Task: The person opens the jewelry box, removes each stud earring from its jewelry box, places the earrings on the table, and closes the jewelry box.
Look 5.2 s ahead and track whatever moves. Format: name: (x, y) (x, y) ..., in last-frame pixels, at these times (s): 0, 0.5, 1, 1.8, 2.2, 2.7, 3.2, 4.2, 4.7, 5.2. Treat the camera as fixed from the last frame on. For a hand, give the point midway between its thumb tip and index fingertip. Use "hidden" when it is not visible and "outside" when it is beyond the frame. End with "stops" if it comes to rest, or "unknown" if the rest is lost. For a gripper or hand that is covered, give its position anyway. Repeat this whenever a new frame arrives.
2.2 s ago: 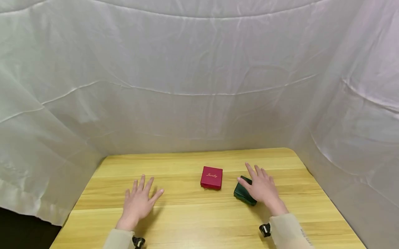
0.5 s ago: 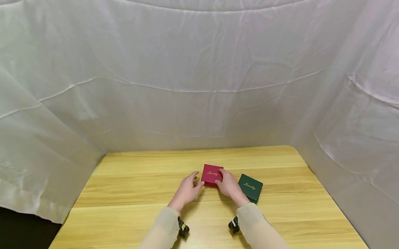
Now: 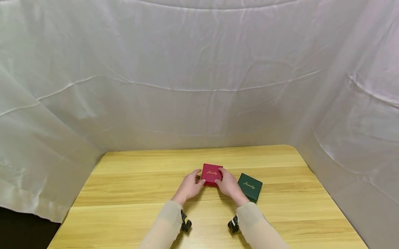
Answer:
red jewelry box lid: (212, 174) (210, 176) (204, 181) (195, 195) (193, 202) stops
red jewelry box base with black insert: (211, 184) (209, 187) (203, 193) (195, 208) (193, 216) stops
left hand: (205, 175) (203, 176) (197, 180) (188, 196) (185, 203) (185, 206) (185, 206) (186, 204) (190, 204) (190, 204)
right hand: (218, 174) (216, 177) (210, 181) (202, 195) (199, 204) (199, 207) (199, 207) (206, 202) (204, 204) (203, 204)

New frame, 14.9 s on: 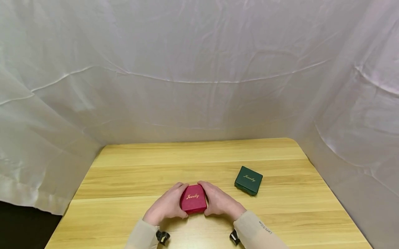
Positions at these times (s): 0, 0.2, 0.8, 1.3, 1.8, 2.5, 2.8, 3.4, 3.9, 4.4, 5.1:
red jewelry box lid: (193, 196) (193, 197) (192, 196) (186, 191) (176, 185) (154, 181) (150, 180) (150, 176) stops
red jewelry box base with black insert: (195, 210) (195, 210) (194, 211) (194, 208) (192, 201) stops
left hand: (190, 200) (190, 200) (189, 199) (182, 193) (173, 188) (152, 187) (147, 186) (148, 182) (148, 180) (148, 180) (150, 177)

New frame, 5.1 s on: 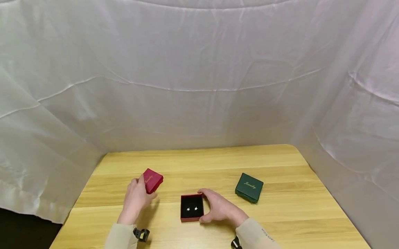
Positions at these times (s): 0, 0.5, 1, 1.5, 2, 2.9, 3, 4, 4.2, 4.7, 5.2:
star stud earring: (188, 209) (188, 209) (188, 209) (188, 209) (188, 209) (188, 209) (188, 209) (187, 210) (185, 210) (175, 212) (158, 213)
left hand: (150, 184) (176, 194) (188, 207) (190, 209) (190, 210) (189, 210) (189, 210) (189, 210) (187, 210) (175, 211) (158, 214)

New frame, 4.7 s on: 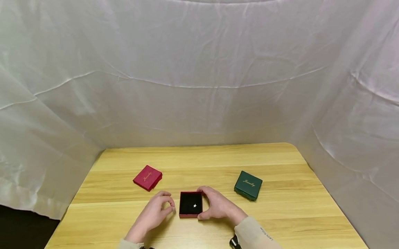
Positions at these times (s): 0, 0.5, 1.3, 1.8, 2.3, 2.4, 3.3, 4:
star stud earring: (174, 209) (157, 210) (147, 207) stops
left hand: (175, 208) (157, 211) (146, 208) (147, 207) (145, 203) (146, 202) (172, 199) (194, 206)

